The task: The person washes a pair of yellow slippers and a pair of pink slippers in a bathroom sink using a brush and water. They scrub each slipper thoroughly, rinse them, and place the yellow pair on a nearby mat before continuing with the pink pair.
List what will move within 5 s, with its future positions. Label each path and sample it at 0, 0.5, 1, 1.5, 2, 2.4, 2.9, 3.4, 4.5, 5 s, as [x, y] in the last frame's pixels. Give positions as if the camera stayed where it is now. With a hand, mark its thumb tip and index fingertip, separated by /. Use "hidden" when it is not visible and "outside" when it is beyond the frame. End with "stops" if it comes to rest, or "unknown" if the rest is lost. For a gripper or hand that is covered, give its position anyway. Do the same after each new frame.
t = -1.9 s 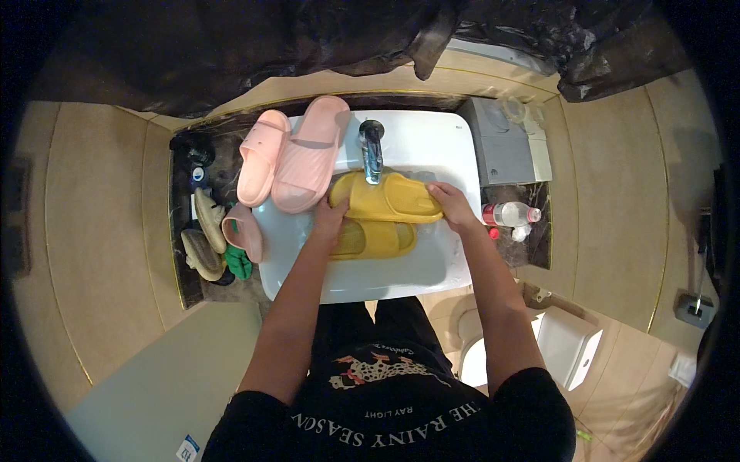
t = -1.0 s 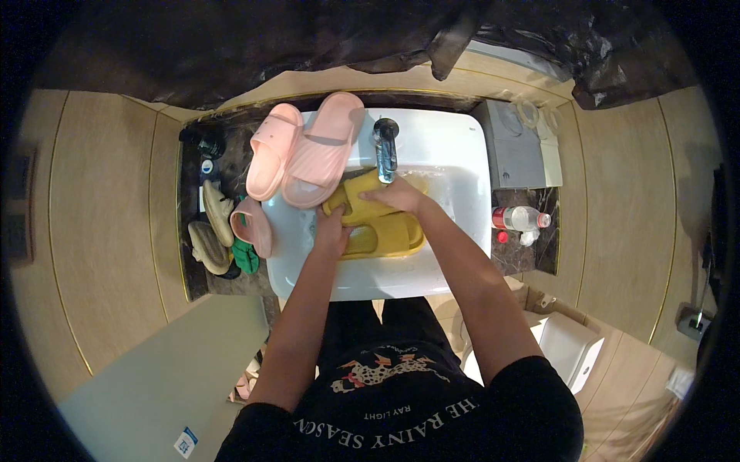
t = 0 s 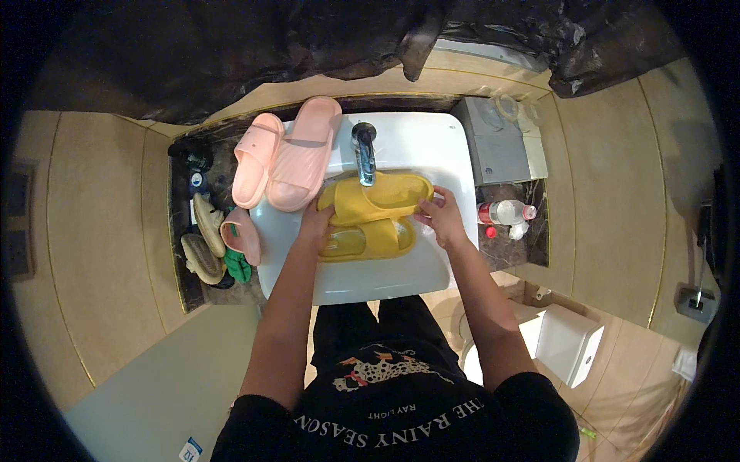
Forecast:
yellow slipper: [376, 198] [395, 211] [396, 210] [452, 220] [429, 140] stops
yellow slipper: [368, 240] [368, 240] [368, 240] [368, 240] [390, 228] [356, 207] [348, 201] [358, 203] [372, 214] [352, 209]
left hand: [335, 202]/[331, 192] [360, 203]/[354, 203] [354, 185]/[355, 182] [367, 205]/[360, 199] [406, 231]/[394, 228] [371, 203]/[368, 199] [356, 220]/[337, 193] [364, 228]/[346, 206] [376, 229]/[359, 208] [349, 232]/[337, 207]
right hand: [421, 200]/[431, 188] [430, 222]/[444, 207] [439, 222]/[441, 213] [486, 232]/[499, 203] [460, 171]/[478, 165] [450, 197]/[467, 183] [373, 218]/[380, 190] [389, 227]/[393, 225] [410, 207]/[411, 190] [364, 216]/[373, 191]

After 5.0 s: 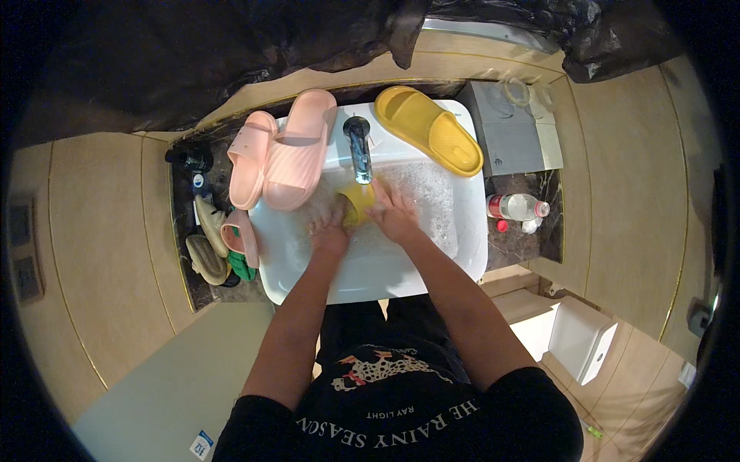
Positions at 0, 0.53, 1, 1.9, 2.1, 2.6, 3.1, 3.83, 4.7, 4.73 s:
yellow slipper: [429, 129] [429, 129] [427, 126] [420, 206] [410, 218] [406, 216] [405, 234] [414, 223] [420, 227] [420, 228]
yellow slipper: [355, 203] [352, 214] [359, 203] [363, 203] [360, 211] [357, 215] [359, 219] [386, 208] [390, 189] [390, 191]
left hand: [354, 227]/[341, 202] [345, 227]/[340, 207] [373, 212]/[360, 199] [376, 213]/[367, 206] [385, 235]/[370, 212] [382, 225]/[367, 208] [390, 210]/[367, 199] [399, 224]/[393, 209] stops
right hand: [367, 210]/[376, 184] [365, 207]/[376, 190] [419, 163]/[434, 148] [407, 221]/[414, 215] [388, 231]/[387, 220] [393, 235]/[387, 222] [383, 206]/[376, 168] [438, 198]/[446, 177] [441, 247]/[457, 205] [442, 248]/[457, 206]

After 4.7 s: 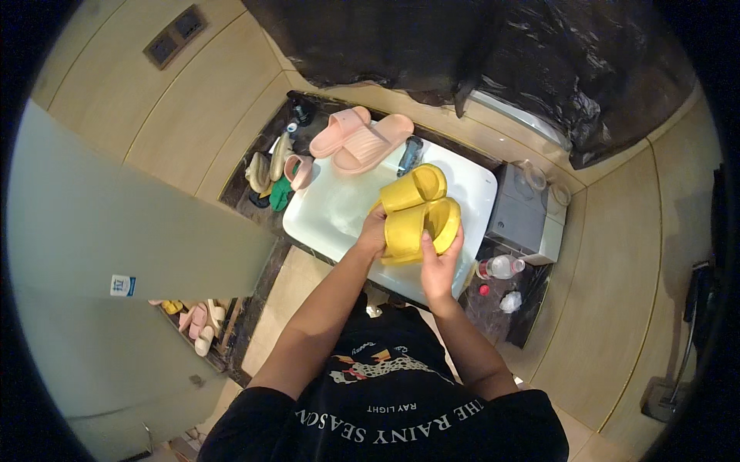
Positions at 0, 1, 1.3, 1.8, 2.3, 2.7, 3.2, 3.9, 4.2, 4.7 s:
yellow slipper: [420, 229] [368, 267] [294, 296] [222, 363] [204, 373] [179, 345] [156, 327] [164, 274] [171, 256] [175, 256]
yellow slipper: [414, 188] [344, 219] [272, 258] [195, 342] [184, 359] [163, 336] [143, 319] [158, 283] [165, 273] [162, 276]
left hand: [409, 214]/[411, 203] [349, 255]/[350, 241] [277, 294]/[273, 284] [196, 372]/[190, 368] [183, 382]/[180, 379] [180, 378]/[180, 376] [158, 369]/[160, 367] [159, 339]/[164, 340] [151, 318]/[156, 320] [153, 331]/[158, 333]
right hand: [426, 234]/[451, 216] [376, 234]/[385, 221] [297, 263]/[302, 261] [192, 344]/[198, 345] [173, 358]/[180, 358] [154, 340]/[157, 338] [137, 327]/[139, 323] [148, 284]/[149, 279] [153, 271]/[155, 266] [160, 291]/[162, 288]

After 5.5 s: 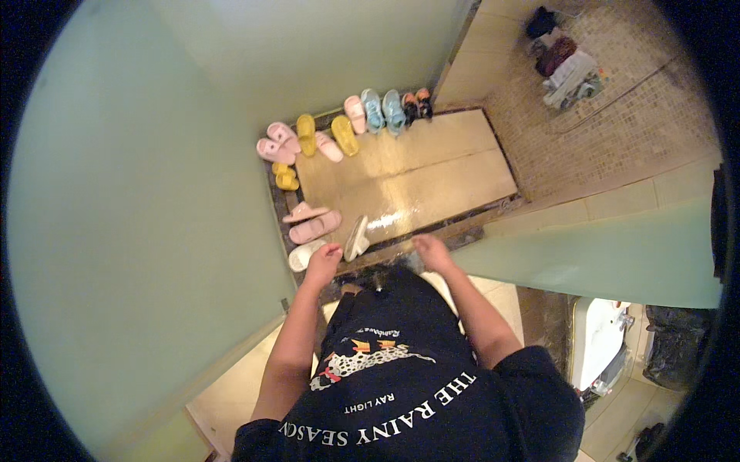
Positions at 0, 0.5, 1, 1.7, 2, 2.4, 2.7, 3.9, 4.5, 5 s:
small pink slipper: [604, 282] [604, 282] [604, 282] [604, 282] [604, 282] [604, 282] [603, 285] [584, 327] [592, 339] [586, 340]
scrub brush: hidden hidden [569, 395] [569, 395] [569, 395] [569, 395] [567, 391] [562, 380] [577, 392] [587, 355]
left hand: [340, 251]/[338, 247] [430, 261]/[424, 262] [459, 316]/[457, 304] [557, 335]/[554, 328] [596, 299]/[583, 300] [592, 277]/[586, 288] [597, 286]/[596, 285] [576, 329]/[571, 322] [582, 333]/[585, 327] [577, 333]/[580, 329]
right hand: [415, 243]/[413, 239] [428, 291]/[423, 282] [470, 331]/[471, 322] [546, 368]/[548, 363] [572, 360]/[574, 358] [570, 350]/[570, 352] [569, 351]/[573, 349] [551, 387]/[555, 388] [568, 401]/[572, 401] [582, 362]/[586, 354]

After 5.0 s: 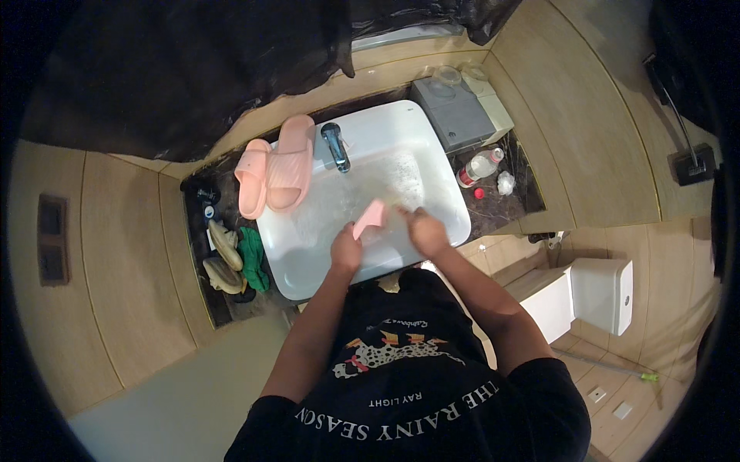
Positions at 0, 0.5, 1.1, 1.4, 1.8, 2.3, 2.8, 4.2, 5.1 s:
small pink slipper: [369, 218] [362, 206] [361, 213] [357, 228] [357, 229] [364, 221] [367, 224] [367, 225] [365, 234]
scrub brush: [399, 211] [358, 216] [405, 195] [379, 201] [382, 198] [387, 201] [394, 195] [393, 196] [387, 200]
right hand: [410, 224]/[398, 211] [383, 234]/[374, 218] [413, 210]/[409, 200] [395, 215]/[387, 206] [396, 212]/[389, 205] [399, 215]/[393, 206] [407, 216]/[399, 204] [406, 218]/[400, 209] [397, 222]/[398, 206]

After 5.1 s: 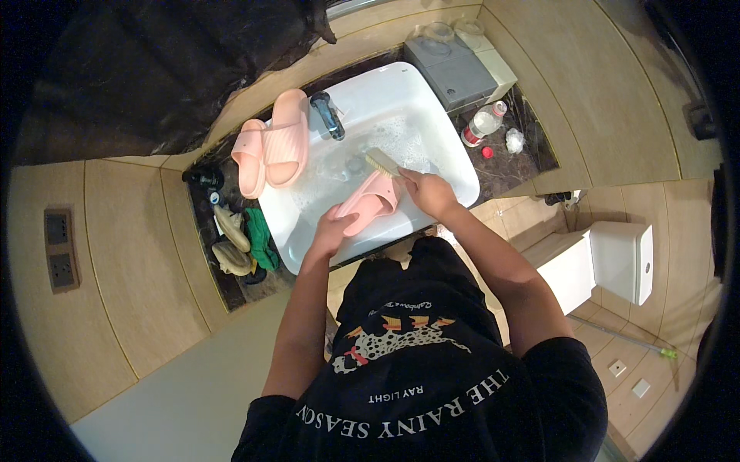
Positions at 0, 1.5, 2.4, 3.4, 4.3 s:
small pink slipper: [369, 202] [387, 180] [370, 186] [361, 186] [370, 190]
scrub brush: [387, 165] [397, 174] [395, 159] [375, 171] [363, 188]
left hand: [357, 213]/[353, 204] [359, 168]/[386, 168] [333, 167]/[371, 160] [355, 180]/[377, 189] [319, 180]/[364, 166]
right hand: [400, 187]/[401, 170] [406, 206]/[405, 187] [402, 194]/[401, 176] [395, 200]/[390, 184] [389, 216]/[382, 195]

